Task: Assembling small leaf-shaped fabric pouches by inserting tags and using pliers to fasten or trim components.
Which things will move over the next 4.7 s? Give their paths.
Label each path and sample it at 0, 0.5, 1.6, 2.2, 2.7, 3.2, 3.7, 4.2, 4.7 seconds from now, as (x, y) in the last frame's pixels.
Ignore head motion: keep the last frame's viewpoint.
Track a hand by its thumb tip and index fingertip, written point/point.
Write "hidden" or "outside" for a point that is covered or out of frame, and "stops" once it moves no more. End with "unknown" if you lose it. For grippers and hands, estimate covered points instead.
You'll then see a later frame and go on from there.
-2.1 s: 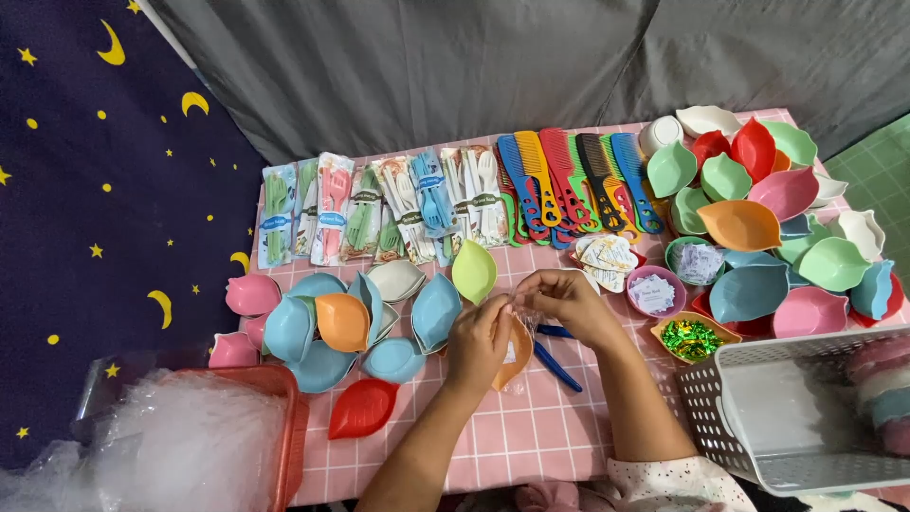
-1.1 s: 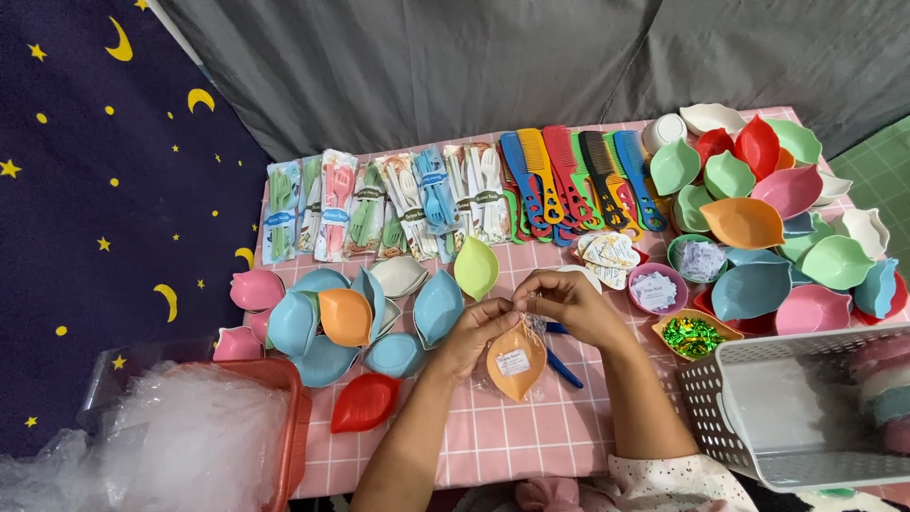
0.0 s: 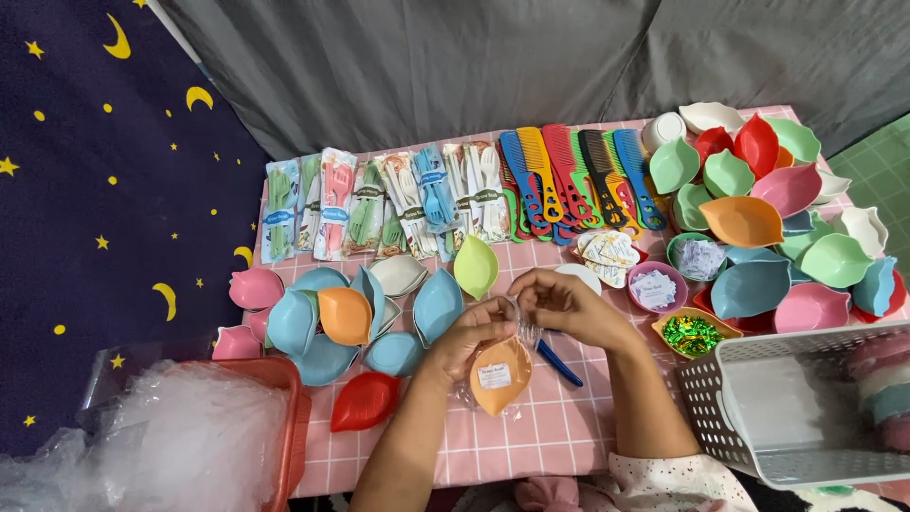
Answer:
orange leaf-shaped dish in clear bag with tag: (499, 373) (509, 368) (510, 340) (510, 334) (504, 332) (503, 333) (500, 336) (518, 371) (493, 326)
left hand: (520, 328)/(516, 318) (526, 329)/(519, 323) (492, 306)/(493, 310) (505, 311)/(495, 312) (485, 300)/(489, 308) (489, 301)/(495, 307) (493, 310)/(498, 306) (511, 316)/(517, 316) (470, 289)/(485, 292)
right hand: (523, 321)/(509, 300) (528, 324)/(522, 320) (501, 314)/(493, 306) (507, 311)/(494, 301) (501, 312)/(493, 309) (502, 306)/(493, 299) (501, 308)/(487, 298) (506, 314)/(498, 314) (481, 337)/(498, 277)

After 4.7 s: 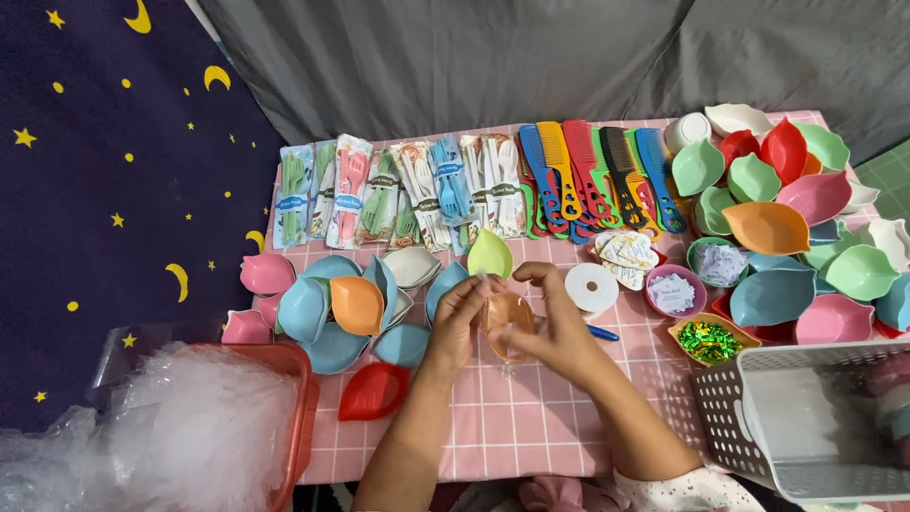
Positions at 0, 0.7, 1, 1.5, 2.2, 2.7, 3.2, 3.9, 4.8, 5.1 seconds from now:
orange leaf-shaped dish in clear bag with tag: (509, 323) (489, 314) (488, 313) (504, 348) hidden hidden (501, 355) (498, 351) stops
blue-handled cutting pliers: (597, 333) (597, 333) (597, 333) (597, 333) (606, 354) (617, 352) (594, 350) (582, 330) (579, 336) (578, 341)
left hand: (488, 285)/(502, 288) (466, 276)/(477, 282) (458, 273)/(470, 282) (510, 290)/(517, 303) (549, 322)/(547, 316) (542, 322)/(540, 319) (527, 307)/(529, 317) (520, 302)/(523, 307) (523, 309)/(525, 318) (523, 307)/(523, 318)
right hand: (497, 334)/(517, 274) (471, 335)/(498, 294) (491, 319)/(513, 272) (552, 373)/(569, 330) (603, 377)/(604, 338) (606, 363)/(594, 338) (590, 351)/(577, 354) (577, 336)/(578, 344) (568, 344)/(564, 341) (569, 341)/(571, 352)

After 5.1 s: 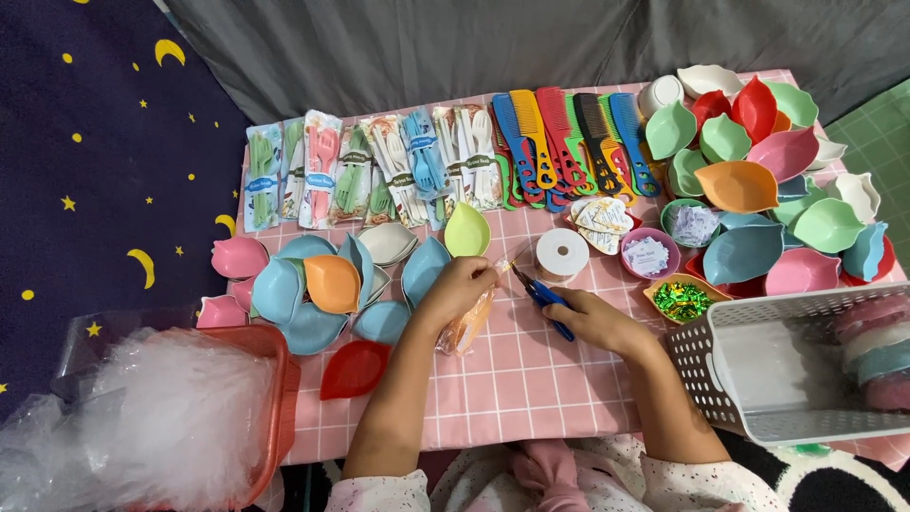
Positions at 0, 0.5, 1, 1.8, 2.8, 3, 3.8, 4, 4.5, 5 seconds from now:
blue-handled cutting pliers: (546, 299) (539, 291) (539, 291) (532, 296) (532, 292) (533, 293) (529, 292) stops
right hand: (545, 307)/(548, 317) (539, 305)/(543, 310) (539, 306)/(541, 310) (524, 308)/(538, 313) (528, 308)/(535, 313) (532, 308)/(540, 324) (531, 310)/(538, 325) (530, 311)/(538, 324) stops

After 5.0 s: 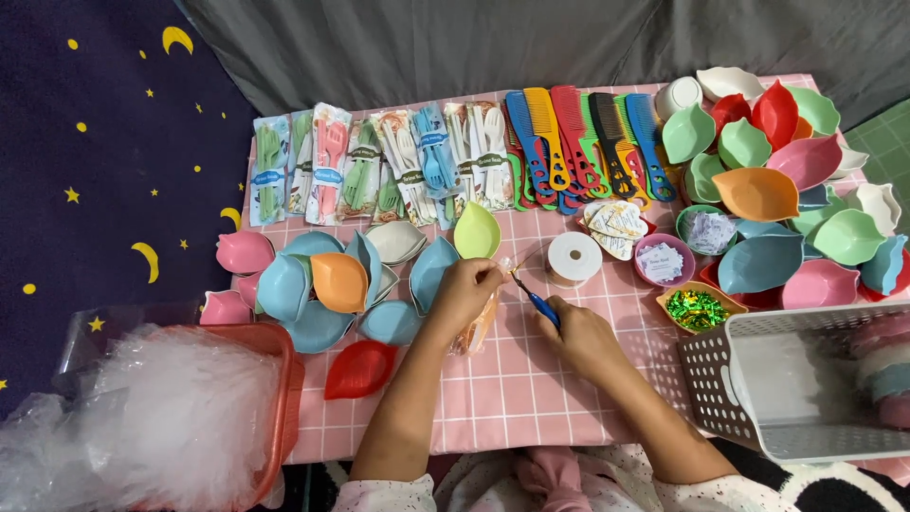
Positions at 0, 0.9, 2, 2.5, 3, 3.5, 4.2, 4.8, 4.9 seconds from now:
orange leaf-shaped dish in clear bag with tag: (479, 321) (479, 320) (484, 312) (498, 311) (499, 311) (513, 304) stops
blue-handled cutting pliers: (540, 303) (535, 304) (533, 295) (553, 327) stops
left hand: (506, 274)/(511, 280) (503, 273)/(508, 280) (499, 263)/(507, 272) (503, 263)/(507, 271) (508, 264)/(512, 271) (504, 261)/(510, 264) (509, 251)/(515, 258) stops
right hand: (534, 316)/(546, 321) (535, 315)/(540, 323) (532, 314)/(562, 293) (526, 328)/(565, 290) (510, 265)/(513, 259) (514, 267)/(512, 267) (517, 266)/(516, 265) (519, 265)/(518, 261) (514, 264)/(512, 259)

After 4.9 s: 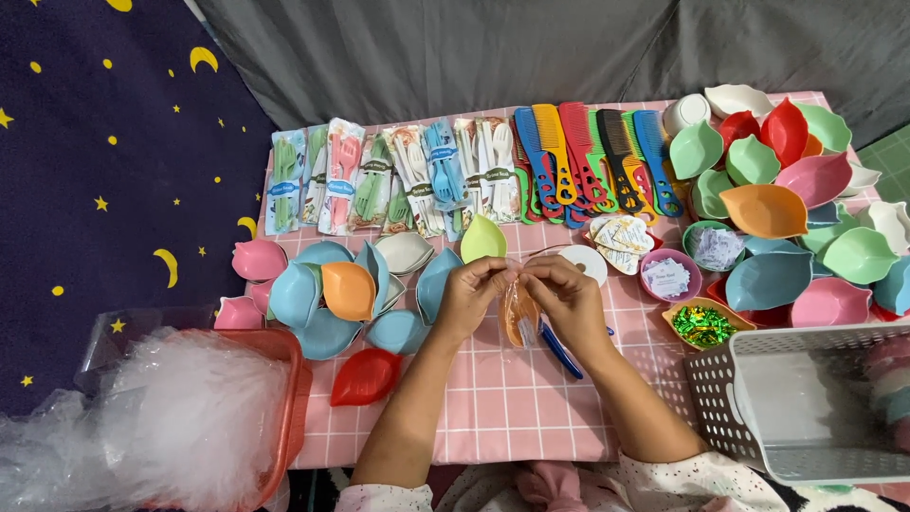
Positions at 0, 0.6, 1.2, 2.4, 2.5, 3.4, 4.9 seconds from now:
orange leaf-shaped dish in clear bag with tag: (519, 314) (522, 316) (507, 307) (525, 296) (525, 297) (523, 315) (508, 300)
left hand: (519, 269)/(523, 266) (514, 281)/(527, 267) (508, 277)/(506, 261) (518, 276)/(519, 260) (520, 275)/(521, 259) (531, 286)/(534, 271) (507, 262)/(513, 258)
right hand: (520, 277)/(518, 272) (518, 282)/(516, 278) (517, 284)/(517, 279) (531, 272)/(533, 274) (531, 271)/(533, 275) (533, 268)/(539, 289) (518, 275)/(516, 267)

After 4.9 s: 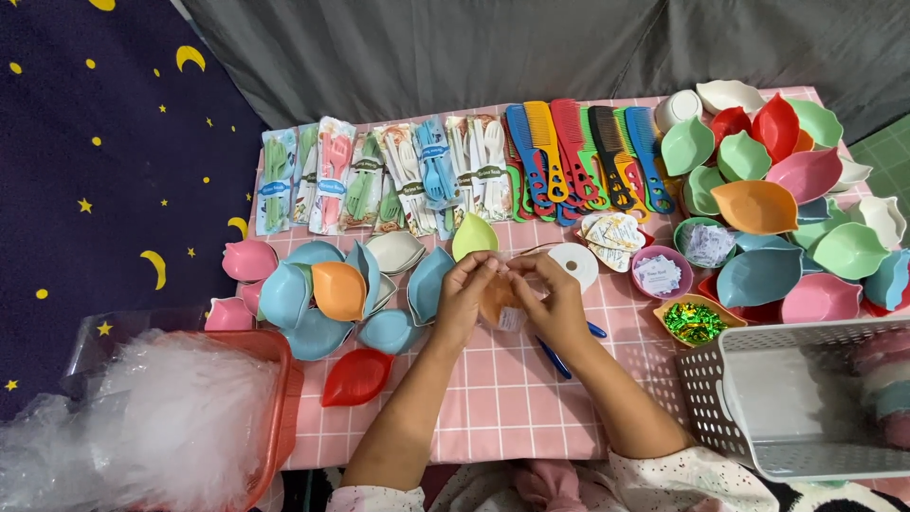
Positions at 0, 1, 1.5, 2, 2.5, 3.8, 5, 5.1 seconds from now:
orange leaf-shaped dish in clear bag with tag: (499, 299) (515, 299) (520, 297) (514, 312) (547, 261) (527, 258) (895, 378) (870, 383)
left hand: (498, 261)/(505, 256) (500, 268)/(498, 264) (502, 267)/(502, 263) (501, 266)/(497, 259) (536, 290)/(516, 262) (517, 278)/(496, 247) stops
right hand: (509, 273)/(507, 266) (501, 283)/(506, 276) (505, 285)/(509, 283) (517, 266)/(511, 266) (595, 228)/(590, 231) (555, 233)/(547, 242) outside outside

